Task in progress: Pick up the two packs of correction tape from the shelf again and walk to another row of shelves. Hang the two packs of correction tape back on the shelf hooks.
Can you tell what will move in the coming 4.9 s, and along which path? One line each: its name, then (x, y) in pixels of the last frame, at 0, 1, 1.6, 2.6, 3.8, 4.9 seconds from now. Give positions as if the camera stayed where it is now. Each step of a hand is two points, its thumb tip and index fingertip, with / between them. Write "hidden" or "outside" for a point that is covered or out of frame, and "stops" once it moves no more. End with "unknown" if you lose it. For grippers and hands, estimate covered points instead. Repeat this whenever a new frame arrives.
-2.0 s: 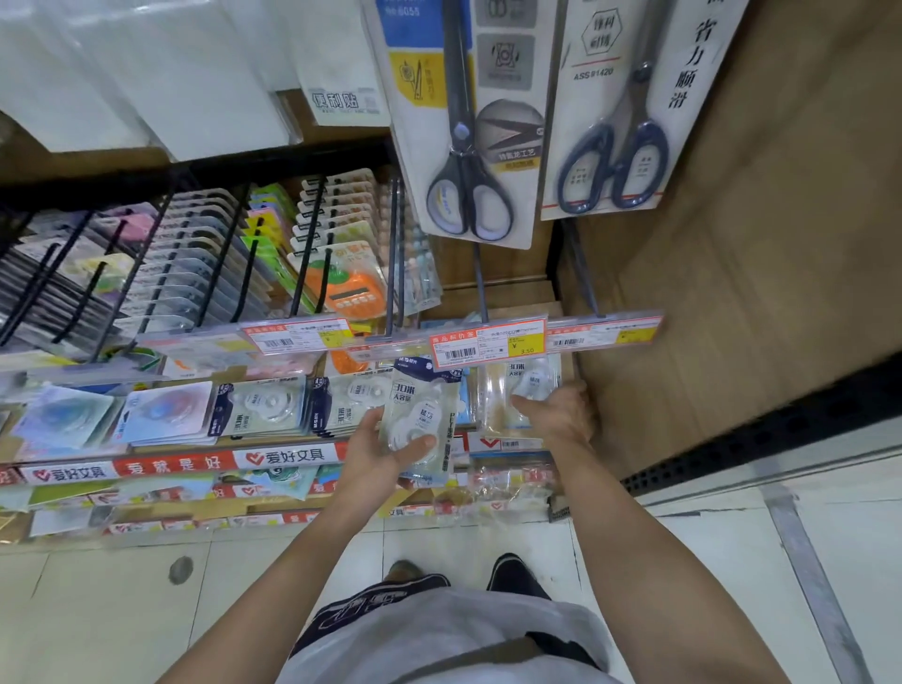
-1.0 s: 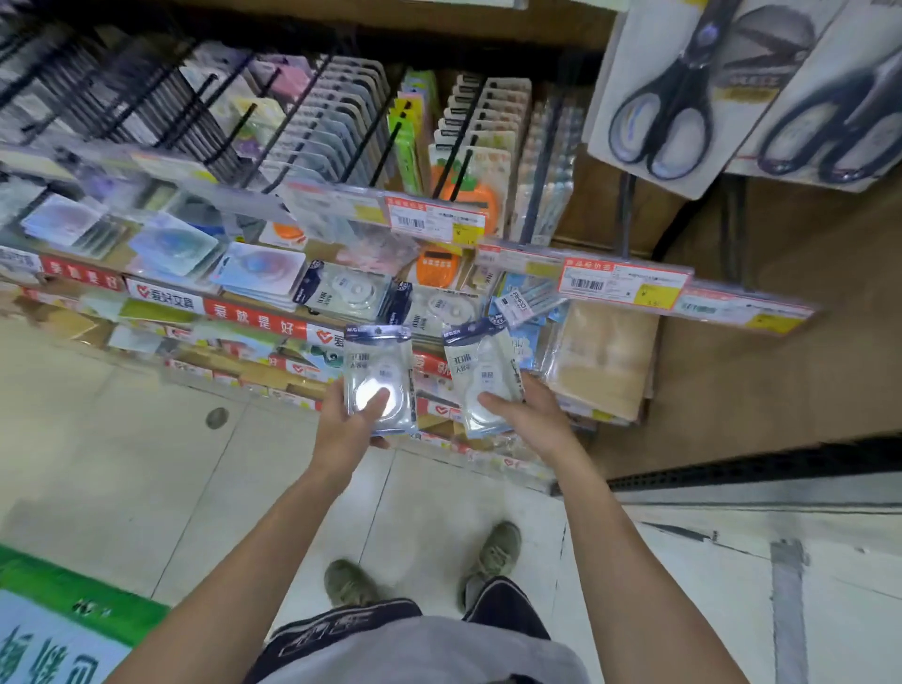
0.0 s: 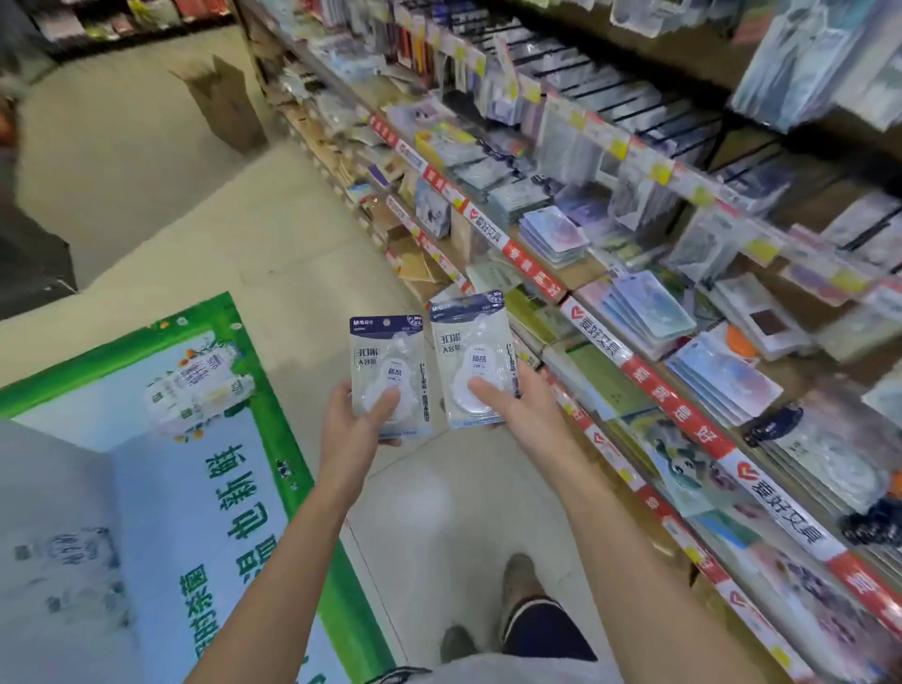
correction tape pack with navy header: (389, 375) (290, 143) (228, 48) outside outside outside
correction tape pack with navy header: (475, 360) (358, 122) (286, 48) outside outside outside
left hand: (395, 389)/(378, 379) (296, 151)/(282, 145) (231, 54)/(222, 54) outside outside outside
right hand: (473, 378)/(475, 355) (353, 128)/(357, 119) (286, 57)/(285, 50) outside outside outside

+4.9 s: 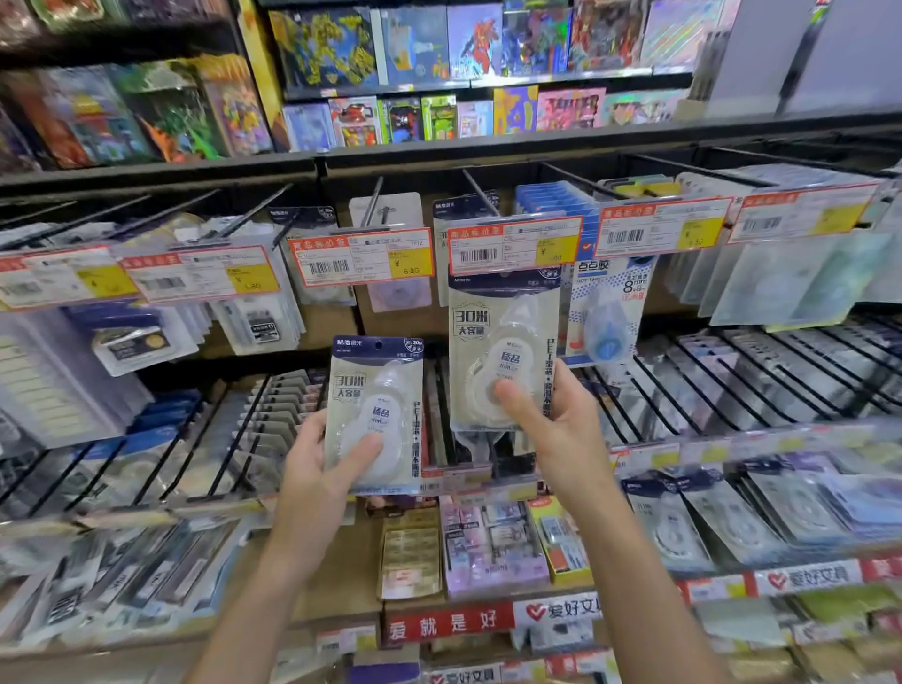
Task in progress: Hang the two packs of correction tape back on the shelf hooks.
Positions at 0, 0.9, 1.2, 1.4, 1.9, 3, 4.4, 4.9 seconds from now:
correction tape pack with navy header: (375, 415) (382, 410) (390, 413) (388, 412) (380, 419) (359, 416) (364, 412) (488, 370)
correction tape pack with navy header: (503, 346) (501, 320) (499, 328) (500, 329) (493, 322) (470, 280) (472, 249) (472, 249)
left hand: (377, 436)/(364, 408) (387, 433)/(373, 406) (394, 439)/(381, 412) (391, 437)/(379, 411) (381, 443)/(371, 419) (360, 442)/(349, 415) (374, 437)/(353, 409) (489, 405)/(472, 370)
right hand: (497, 382)/(502, 352) (503, 347)/(499, 334) (502, 362)/(498, 343) (502, 364)/(497, 344) (489, 358)/(489, 342) (464, 307)/(468, 299) (456, 335)/(473, 332) (515, 412)/(526, 415)

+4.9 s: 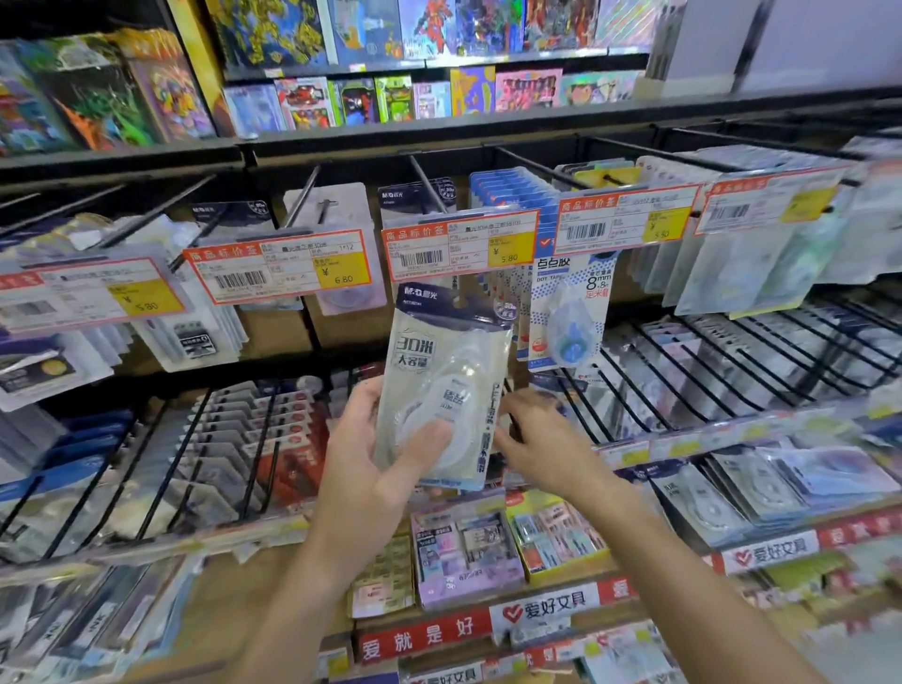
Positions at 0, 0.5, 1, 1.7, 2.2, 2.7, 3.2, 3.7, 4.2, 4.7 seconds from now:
correction tape pack with navy header: (443, 385) (446, 365) (440, 317) (444, 328) (452, 329) (453, 334) (444, 308) (433, 286) (421, 268) (423, 257)
left hand: (445, 425)/(425, 385) (447, 399)/(428, 350) (443, 348)/(416, 309) (447, 371)/(435, 342) (450, 369)/(442, 341) (460, 371)/(449, 344) (442, 337)/(438, 323) (432, 310)/(422, 315) (429, 283)/(415, 286) (433, 276)/(419, 279)
right hand: (479, 420)/(492, 419) (491, 436)/(502, 456) stops

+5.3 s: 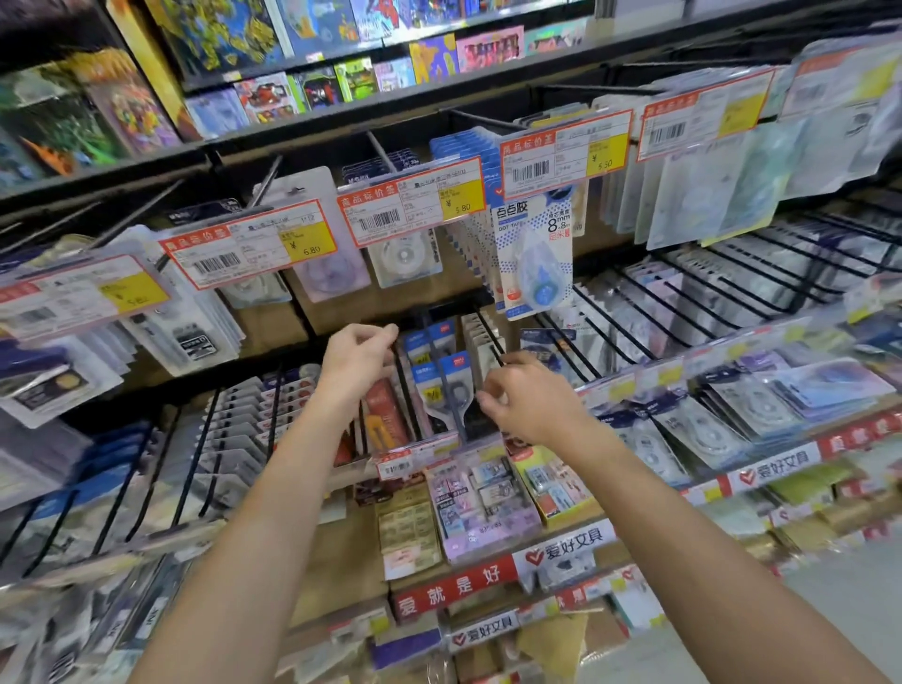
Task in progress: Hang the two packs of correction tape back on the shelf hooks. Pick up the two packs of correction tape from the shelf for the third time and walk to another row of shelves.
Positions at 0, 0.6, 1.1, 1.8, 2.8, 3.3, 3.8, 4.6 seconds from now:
left hand: (392, 323)/(390, 336) (433, 482)/(419, 449) (764, 591)/(718, 566) outside outside outside outside outside
right hand: (482, 391)/(493, 398) (546, 487)/(551, 456) (852, 662)/(851, 636) outside outside outside outside outside

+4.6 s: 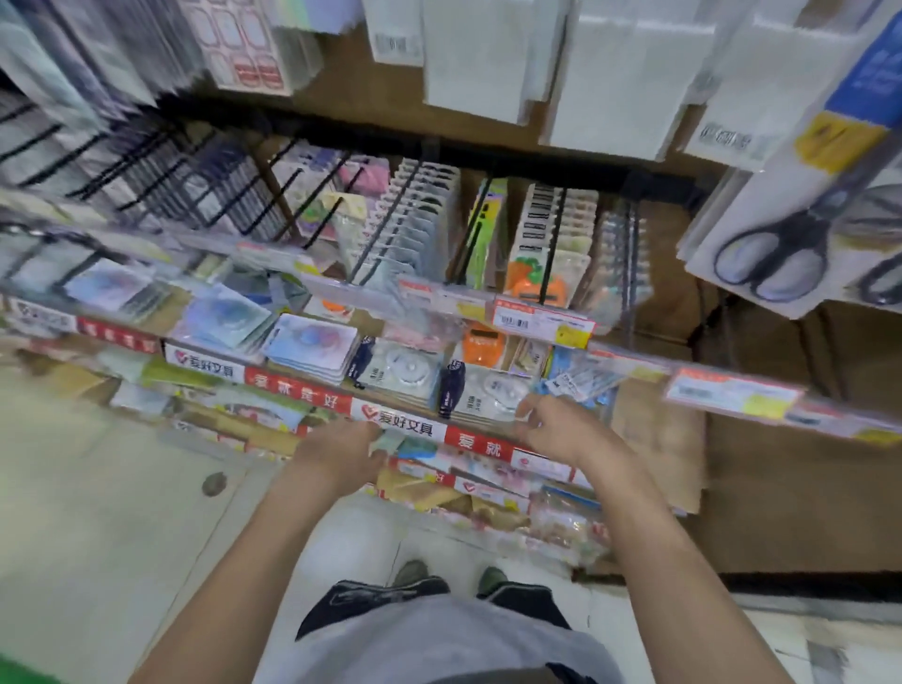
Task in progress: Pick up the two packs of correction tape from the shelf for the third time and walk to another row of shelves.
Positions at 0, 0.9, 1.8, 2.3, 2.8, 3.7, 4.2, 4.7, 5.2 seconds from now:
correction tape pack with navy header: (486, 394) (486, 394) (483, 392) (521, 398) (576, 426) (570, 424) (491, 418) (296, 429) (11, 438)
correction tape pack with navy header: hidden hidden hidden (478, 393) (478, 393) (487, 405) (436, 424) (192, 470) outside
left hand: (383, 445)/(374, 428) (415, 463)/(399, 455) (429, 451)/(418, 436) (466, 471)/(456, 472) (508, 393)/(495, 426) (498, 413)/(484, 425) (436, 433)/(424, 425) (202, 483)/(197, 486) outside
right hand: (507, 422)/(517, 414) (508, 382)/(506, 373) (497, 403)/(508, 367) (527, 398)/(530, 394) (582, 432)/(582, 416) (578, 423)/(581, 408) (500, 425)/(500, 418) (291, 430)/(302, 419) outside/(19, 421)

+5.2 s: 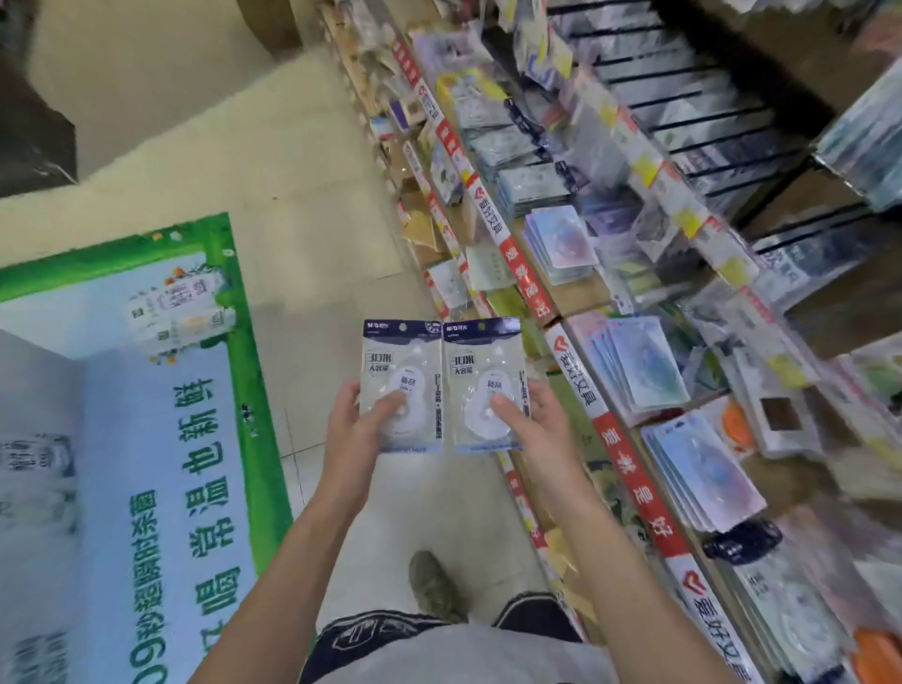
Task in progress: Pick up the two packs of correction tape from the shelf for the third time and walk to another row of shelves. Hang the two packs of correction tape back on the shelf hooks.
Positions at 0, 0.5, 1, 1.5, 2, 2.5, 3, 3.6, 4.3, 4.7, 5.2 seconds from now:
correction tape pack with navy header: (485, 384) (399, 205) (340, 26) outside outside outside outside outside outside outside outside
correction tape pack with navy header: (402, 385) (311, 194) (249, 68) outside outside outside outside outside outside outside outside
left hand: (405, 392)/(388, 377) (312, 186)/(295, 191) (244, 52)/(220, 67) outside outside outside outside outside outside outside outside
right hand: (487, 392)/(500, 375) (402, 210)/(414, 201) (349, 40)/(362, 23) outside outside outside outside outside outside outside outside

